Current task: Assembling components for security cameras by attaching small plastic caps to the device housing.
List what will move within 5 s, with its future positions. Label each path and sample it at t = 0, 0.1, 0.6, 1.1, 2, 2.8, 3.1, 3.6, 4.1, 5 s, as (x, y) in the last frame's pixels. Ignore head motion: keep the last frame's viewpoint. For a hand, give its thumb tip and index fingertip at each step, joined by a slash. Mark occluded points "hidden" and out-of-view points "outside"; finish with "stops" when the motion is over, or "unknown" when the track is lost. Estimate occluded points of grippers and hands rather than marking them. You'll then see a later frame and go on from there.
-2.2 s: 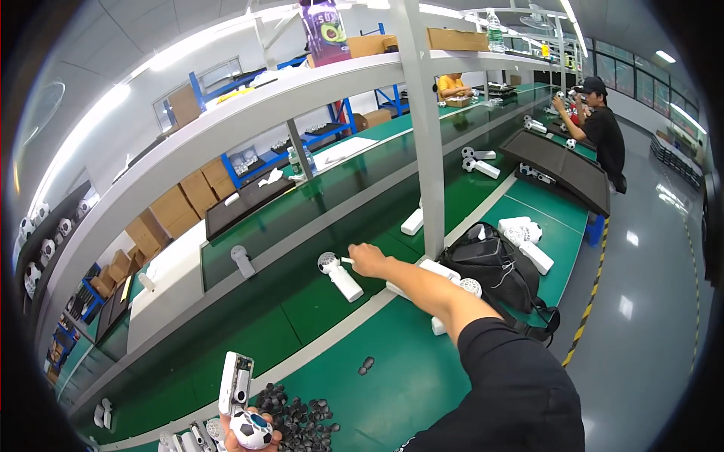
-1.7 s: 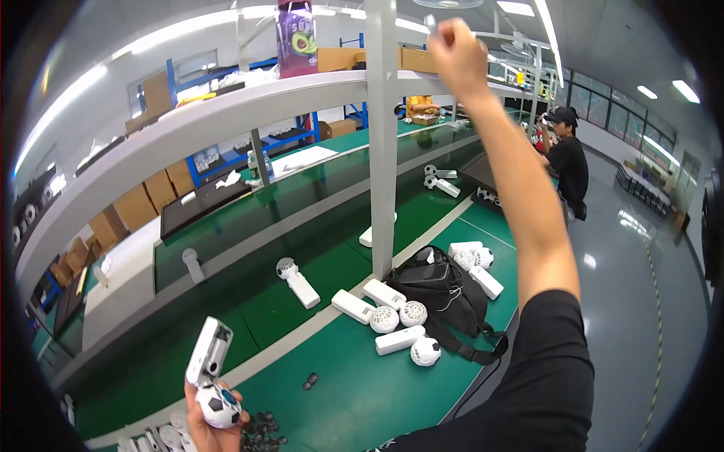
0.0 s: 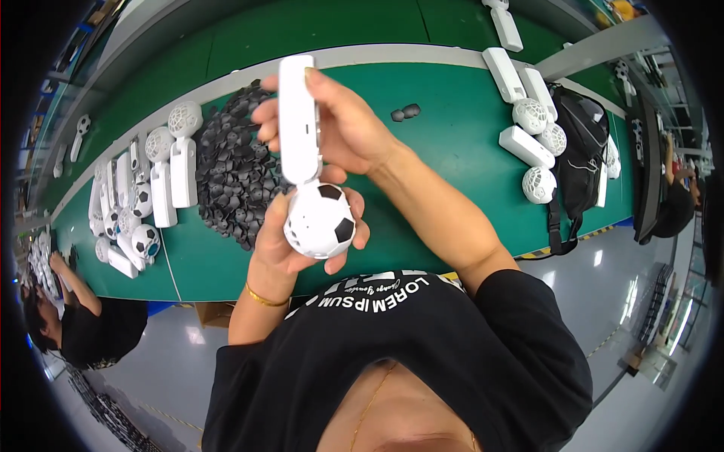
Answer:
white soccer-ball device with handle: (305, 169) (303, 163) (287, 141) (311, 124) (309, 133) (289, 127) (285, 129) (290, 126) (301, 120) (305, 127)
black pentagon cap: (398, 115) (398, 115) (399, 115) (358, 154) (337, 166) (318, 152) (314, 154) (319, 148) (331, 138) (329, 137)
black pentagon cap: hidden hidden hidden hidden hidden hidden (390, 131) (386, 131) (343, 168) (343, 167)
left hand: (262, 186)/(343, 168) (286, 192)/(336, 169) (299, 158)/(301, 136) (311, 137)/(321, 122) (312, 147)/(322, 133) (293, 136)/(303, 122) (289, 137)/(298, 122) (294, 133)/(304, 118) (296, 124)/(317, 115) (290, 128)/(322, 124)
right hand: (305, 75)/(266, 90) (354, 83)/(338, 84) (404, 114)/(410, 108) (362, 145)/(367, 143) (363, 143)/(368, 136) (397, 125)/(398, 120) (409, 118)/(405, 109) (389, 131)/(396, 126) (350, 165)/(349, 157) (350, 156)/(364, 145)

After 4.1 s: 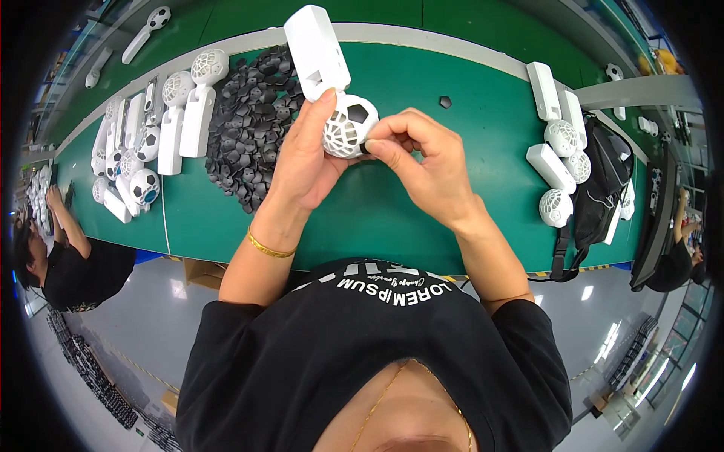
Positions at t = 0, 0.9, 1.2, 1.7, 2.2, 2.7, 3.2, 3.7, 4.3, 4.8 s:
white soccer-ball device with handle: (330, 88) (349, 90) (334, 82) (321, 75) (322, 69) (313, 60) (293, 125) (249, 160) (255, 145) (336, 115)
black pentagon cap: (358, 113) (356, 111) (332, 93) (324, 59) hidden hidden hidden hidden hidden hidden
black pentagon cap: (365, 146) (364, 145) (346, 126) (349, 81) (356, 56) (347, 34) hidden hidden hidden hidden
black pentagon cap: (445, 102) (445, 102) (442, 99) (427, 99) (360, 97) (351, 80) hidden hidden hidden hidden
black pentagon cap: hidden hidden hidden hidden hidden hidden hidden hidden (336, 125) (363, 83)
left hand: (325, 91)/(347, 87) (318, 93)/(352, 96) (301, 79)/(341, 85) (290, 62)/(338, 61) (293, 58)/(353, 49) (277, 38)/(342, 26) (290, 141)/(271, 61) (282, 142)/(249, 95) (300, 128)/(263, 85) (363, 98)/(319, 54)
right hand: (374, 144)/(375, 135) (375, 135)/(391, 126) (447, 102)/(443, 89) (431, 98)/(437, 101) (365, 98)/(379, 97) (347, 84)/(363, 15) (340, 78)/(319, 52) (341, 139)/(341, 129) (340, 128)/(342, 125) (373, 86)/(366, 79)

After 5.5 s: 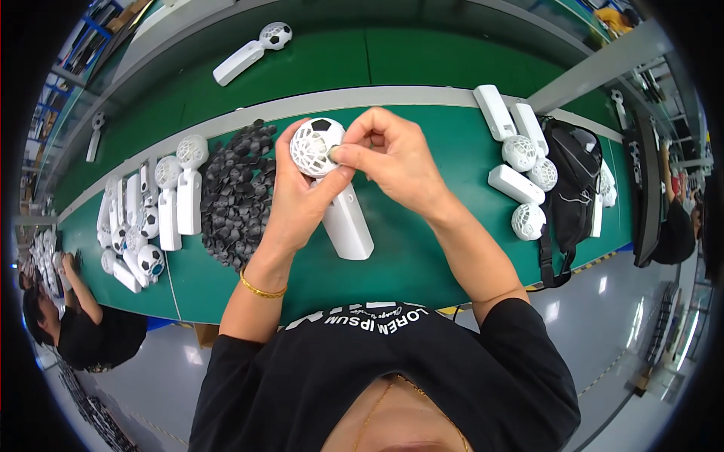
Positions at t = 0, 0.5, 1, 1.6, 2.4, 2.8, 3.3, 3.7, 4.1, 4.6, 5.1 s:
white soccer-ball device with handle: (333, 184) (394, 123) (356, 39) (336, 75) stops
white soccer-ball device with handle: (503, 127) (503, 127) (505, 124) (349, 173) (214, 229) (234, 205) (250, 213) (238, 220) (228, 213) (233, 199) (240, 197)
black pentagon cap: (334, 153) (387, 101) hidden hidden hidden hidden hidden hidden hidden hidden hidden
black pentagon cap: hidden hidden hidden hidden hidden (275, 228) (279, 253) (270, 255) (258, 247) (266, 225) (273, 211)
black pentagon cap: hidden hidden hidden hidden hidden hidden hidden hidden hidden (305, 212) (288, 238)
left hand: (352, 164)/(315, 123) (393, 114)/(365, 64) (360, 34)/outside (345, 225)/(348, 193) (231, 251)/(223, 216) (244, 231)/(243, 193) (258, 239)/(257, 206) (245, 240)/(255, 217) (235, 230)/(243, 205) (239, 212)/(252, 190) (246, 203)/(261, 188)
right hand: (340, 151)/(351, 143) (397, 110)/(411, 98) (508, 157)/(517, 127) (374, 196)/(374, 166) (298, 192)/(288, 186) (281, 227)/(277, 220) (279, 254)/(280, 239) (307, 214)/(308, 203) (323, 189)/(324, 179) (307, 210)/(308, 203) (294, 240)/(288, 231)

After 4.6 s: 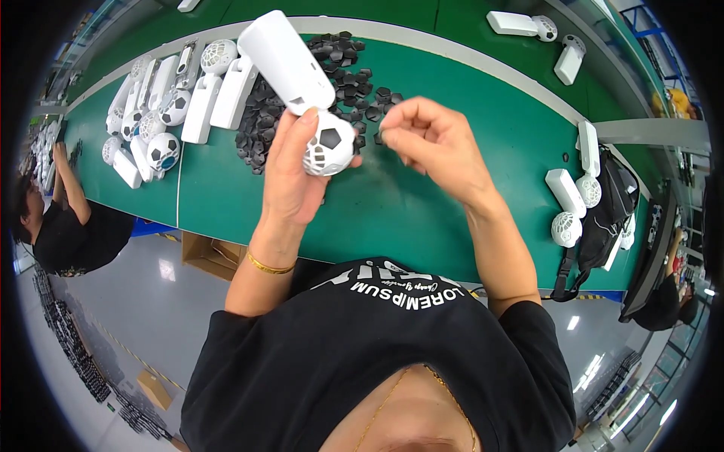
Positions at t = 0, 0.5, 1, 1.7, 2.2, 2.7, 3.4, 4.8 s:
white soccer-ball device with handle: (302, 96) (310, 98) (306, 103) (298, 99) (315, 99) (332, 102) (340, 196) (378, 158)
black pentagon cap: (330, 138) (344, 124) (340, 136) (319, 119) (332, 81) hidden hidden hidden
black pentagon cap: (380, 137) (358, 158) (346, 169) (330, 151) (358, 101) (364, 90) (344, 180) hidden
black pentagon cap: hidden hidden hidden (387, 110) (375, 135) (373, 127) (359, 217) hidden
left hand: (308, 112)/(323, 96) (318, 105)/(335, 98) (313, 117)/(322, 102) (294, 102)/(315, 100) (307, 76)/(356, 80) (309, 77)/(369, 77) (315, 261)/(295, 165) (399, 136)/(345, 94)
right hand: (384, 135)/(385, 129) (364, 163)/(360, 150) (348, 169)/(367, 155) (395, 109)/(402, 103) (381, 137)/(391, 131) (373, 130)/(392, 124) (351, 228)/(338, 149) (387, 122)/(396, 123)

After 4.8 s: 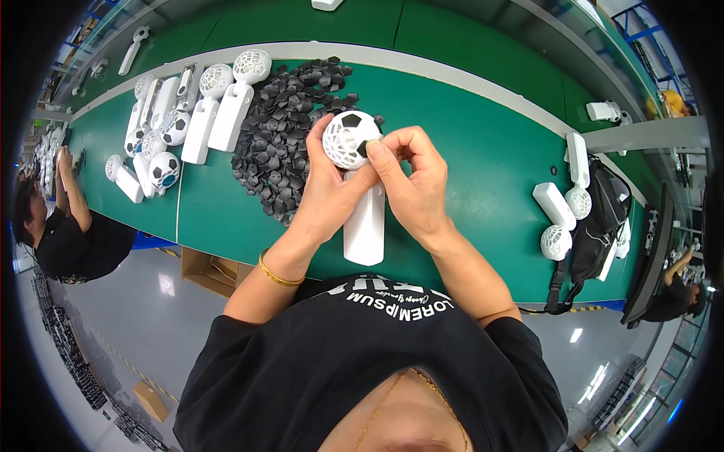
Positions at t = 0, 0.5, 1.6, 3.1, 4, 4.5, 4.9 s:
white soccer-ball device with handle: (359, 184) (368, 185) (470, 84) (566, 78) stops
white soccer-ball device with handle: (578, 174) (578, 174) (578, 174) (432, 138) (381, 114) (307, 148) (296, 124)
black pentagon cap: hidden hidden hidden hidden (412, 163) (338, 204) (318, 162)
left hand: (382, 161)/(333, 120) (385, 165)/(340, 120) (477, 80)/(458, 36) (439, 140)/(443, 133) (395, 146)/(396, 112) (324, 175)/(315, 150) (298, 136)/(309, 122)
right hand: (369, 149)/(378, 149) (378, 150)/(387, 154) (523, 143)/(542, 123) (557, 170)/(558, 158) (422, 155)/(423, 158) (337, 200)/(350, 188) (381, 123)/(380, 112)

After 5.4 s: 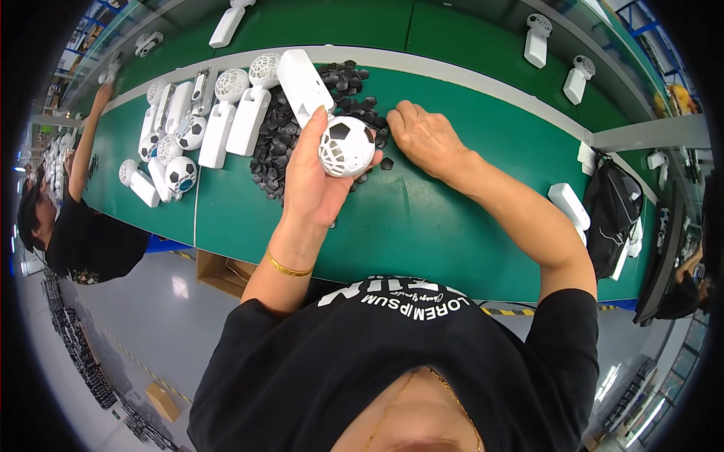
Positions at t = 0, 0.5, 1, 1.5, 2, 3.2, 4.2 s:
white soccer-ball device with handle: (324, 115) (309, 120) (314, 118) (320, 125) (298, 113) (336, 100) (356, 133)
black pentagon cap: (339, 131) (318, 132) (327, 121) (345, 137) (321, 134) hidden hidden
black pentagon cap: hidden hidden (382, 131) (362, 166) (340, 161) (360, 100) (378, 144)
left hand: (316, 110)/(340, 108) (296, 115)/(319, 112) (303, 108)/(331, 107) (318, 122)/(336, 116) (293, 115)/(314, 106) (308, 83)/(358, 77) (322, 117)/(371, 108)
right hand: (405, 130)/(403, 122) (401, 133)/(393, 124) (392, 132)/(386, 128) (364, 167)/(375, 154) (378, 101)/(376, 92) (395, 125)/(401, 116) (376, 186)/(375, 110)

